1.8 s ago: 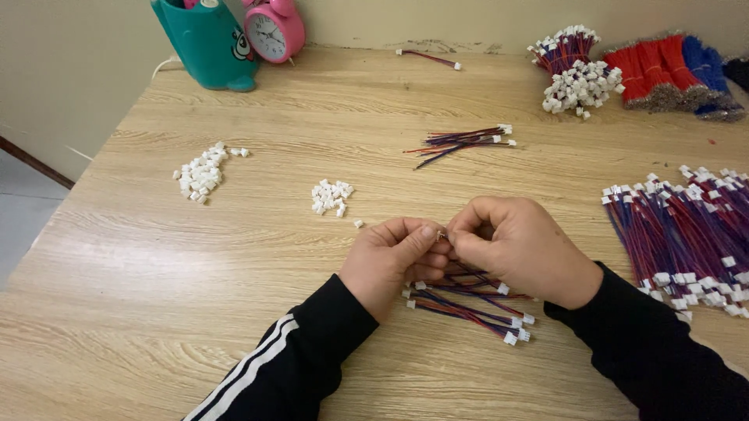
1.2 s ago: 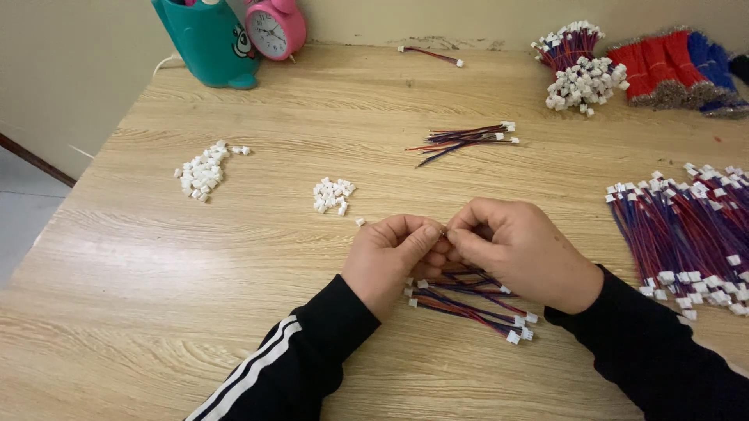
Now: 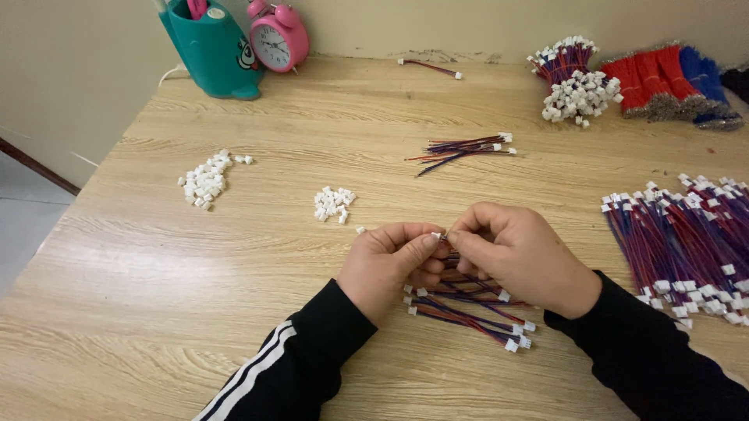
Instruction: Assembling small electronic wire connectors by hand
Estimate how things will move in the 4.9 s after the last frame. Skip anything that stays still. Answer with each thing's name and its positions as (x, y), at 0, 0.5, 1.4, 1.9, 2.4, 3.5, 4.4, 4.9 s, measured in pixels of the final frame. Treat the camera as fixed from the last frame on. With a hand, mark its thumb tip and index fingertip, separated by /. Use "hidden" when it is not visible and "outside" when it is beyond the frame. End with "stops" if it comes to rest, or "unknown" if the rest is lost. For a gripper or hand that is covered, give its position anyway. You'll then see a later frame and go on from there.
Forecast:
left hand: (435, 239)/(440, 236) (433, 240)/(439, 239) (437, 240)/(445, 242) (435, 236)/(444, 239) (434, 238)/(443, 240) (435, 239)/(441, 238) (439, 241)/(443, 242) (424, 227)/(431, 227)
right hand: (452, 241)/(452, 252) (445, 244)/(444, 251) (456, 245)/(455, 250) (457, 244)/(455, 248) (455, 244)/(455, 250) (448, 245)/(445, 249) (447, 247)/(449, 252) (444, 249)/(435, 229)

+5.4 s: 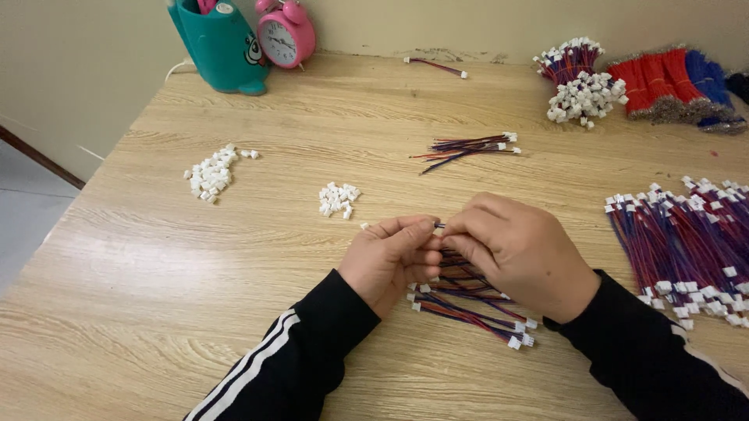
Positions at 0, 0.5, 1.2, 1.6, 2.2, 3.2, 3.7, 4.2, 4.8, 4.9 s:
red, blue and black wire set: (442, 227) (451, 231) (450, 229) (450, 230) (446, 231) (454, 240) stops
small white connector housing: (434, 223) (436, 231) (435, 228) (438, 229) (440, 226) (428, 237) (421, 243) stops
red, blue and black wire set: hidden hidden hidden hidden hidden hidden (496, 144) (480, 174) (456, 236) (455, 237)
left hand: (430, 224)/(436, 225) (429, 229)/(440, 234) (427, 227)/(440, 231) (431, 227)/(441, 232) (433, 229)/(436, 227) (434, 233)/(437, 237) (426, 224)/(428, 217) (419, 211)/(420, 187) (450, 239)/(466, 224) (455, 239)/(465, 237)
right hand: (449, 235)/(443, 233) (453, 234)/(463, 238) (454, 228)/(464, 237) (451, 229)/(463, 238) (451, 235)/(445, 239) (504, 154)/(510, 143) (520, 148)/(521, 154) (520, 179)/(511, 171) (459, 245)/(453, 232) (464, 244)/(460, 232)

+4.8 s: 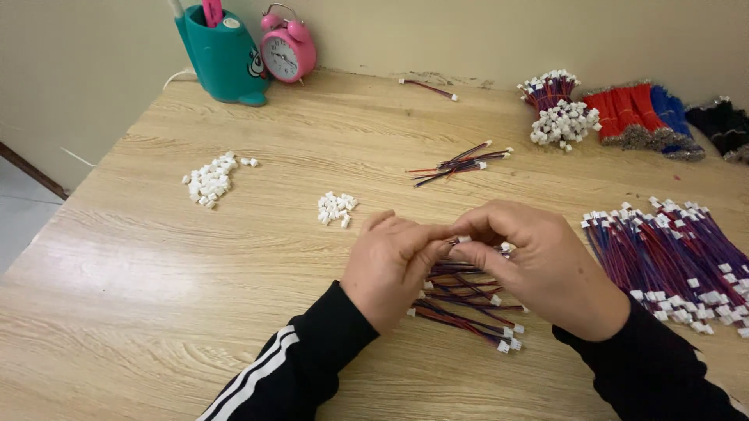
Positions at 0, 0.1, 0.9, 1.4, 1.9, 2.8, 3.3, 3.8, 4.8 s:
red, blue and black wire set: (451, 242) (450, 243) (446, 239) (443, 231) (442, 232) (442, 233) (440, 236) stops
small white connector housing: (361, 233) (361, 233) hidden hidden hidden hidden hidden (398, 233) (423, 234)
left hand: (445, 244)/(460, 231) (450, 245)/(458, 244) (428, 242)/(428, 250) (420, 229)/(425, 227) (426, 232)/(429, 233) (418, 227)/(421, 230) (370, 239)/(364, 227) (397, 222)/(403, 223) (412, 226)/(419, 227)
right hand: (454, 250)/(448, 237) (458, 249)/(454, 238) (460, 232)/(465, 218) (459, 232)/(456, 241) (457, 234)/(454, 242) (449, 237)/(453, 251) (444, 239)/(450, 252) stops

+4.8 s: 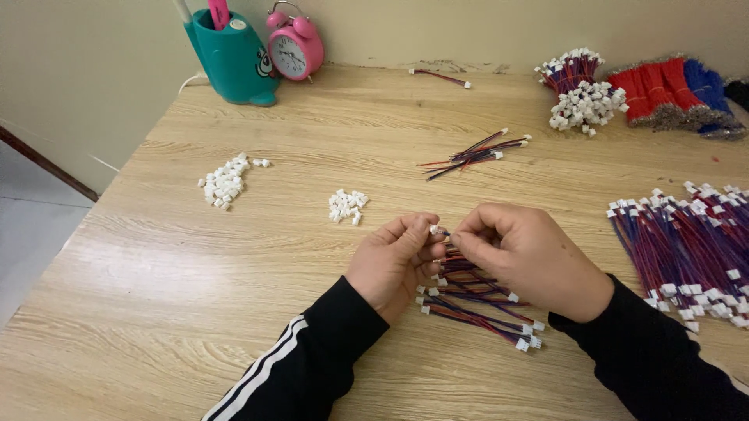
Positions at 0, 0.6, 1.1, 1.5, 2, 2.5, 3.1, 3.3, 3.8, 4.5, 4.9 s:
right hand: (457, 238)/(462, 249) (459, 239)/(469, 253) (464, 239)/(470, 250) (463, 242)/(473, 252) (464, 241)/(473, 254) (465, 242)/(471, 252) (466, 241)/(471, 251) (465, 241)/(473, 252) (457, 240)/(466, 253) (456, 236)/(456, 245) (451, 244)/(445, 245)

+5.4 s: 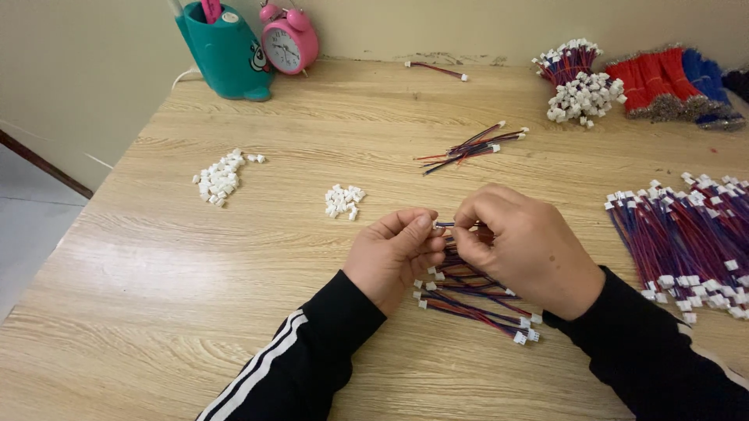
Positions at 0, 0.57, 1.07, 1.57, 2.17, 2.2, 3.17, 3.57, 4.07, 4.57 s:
red, blue and black wire set: (447, 226) (448, 224) (445, 231) (478, 229) (478, 229) (478, 229) hidden hidden hidden hidden
red, blue and black wire set: hidden hidden hidden hidden (479, 139) (480, 136) (466, 238) (474, 231) (457, 232) (451, 226)
left hand: (425, 217)/(433, 217) (427, 218)/(434, 217) (431, 226)/(436, 223) (442, 235)/(446, 235) (441, 235)/(445, 236) (440, 235)/(445, 235) (471, 250)/(469, 222) (449, 239)/(451, 246) (446, 237)/(446, 245) (439, 230)/(440, 228)
right hand: (456, 228)/(465, 232) (460, 224)/(465, 231) (449, 235)/(459, 236) (516, 116)/(510, 115) (495, 133)/(495, 134) (496, 133)/(497, 134) (474, 251)/(472, 226) (499, 237)/(492, 213) (454, 240)/(461, 226) (462, 231)/(466, 239)

